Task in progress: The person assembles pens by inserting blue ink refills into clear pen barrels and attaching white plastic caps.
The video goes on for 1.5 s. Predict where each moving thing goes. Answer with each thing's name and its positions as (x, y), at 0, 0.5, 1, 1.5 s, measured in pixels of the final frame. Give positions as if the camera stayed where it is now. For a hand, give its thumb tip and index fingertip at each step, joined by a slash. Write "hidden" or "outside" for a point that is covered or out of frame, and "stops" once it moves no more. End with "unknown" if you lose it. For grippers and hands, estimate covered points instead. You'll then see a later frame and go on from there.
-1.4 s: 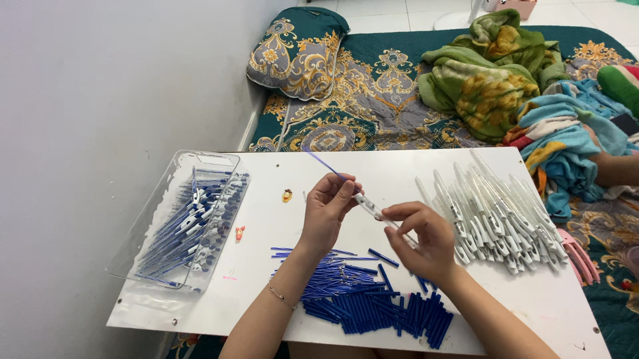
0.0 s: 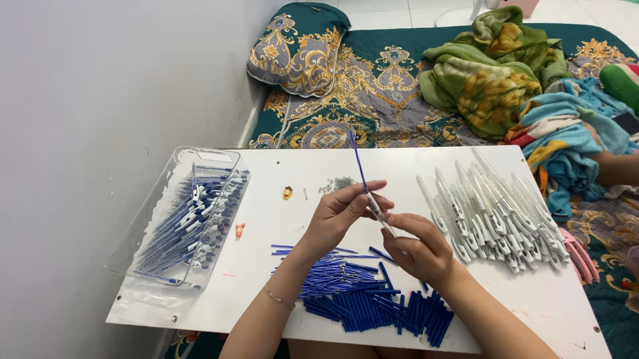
clear pen barrel with white grip and blue refill: (373, 205) (351, 189) (356, 193) (386, 219)
left hand: (368, 197)/(385, 183) (344, 184)/(344, 162) (353, 189)/(349, 172) (393, 228)/(398, 211)
right hand: (380, 232)/(386, 243) (405, 215)/(385, 205) (390, 223)/(386, 224) (422, 204)/(406, 194)

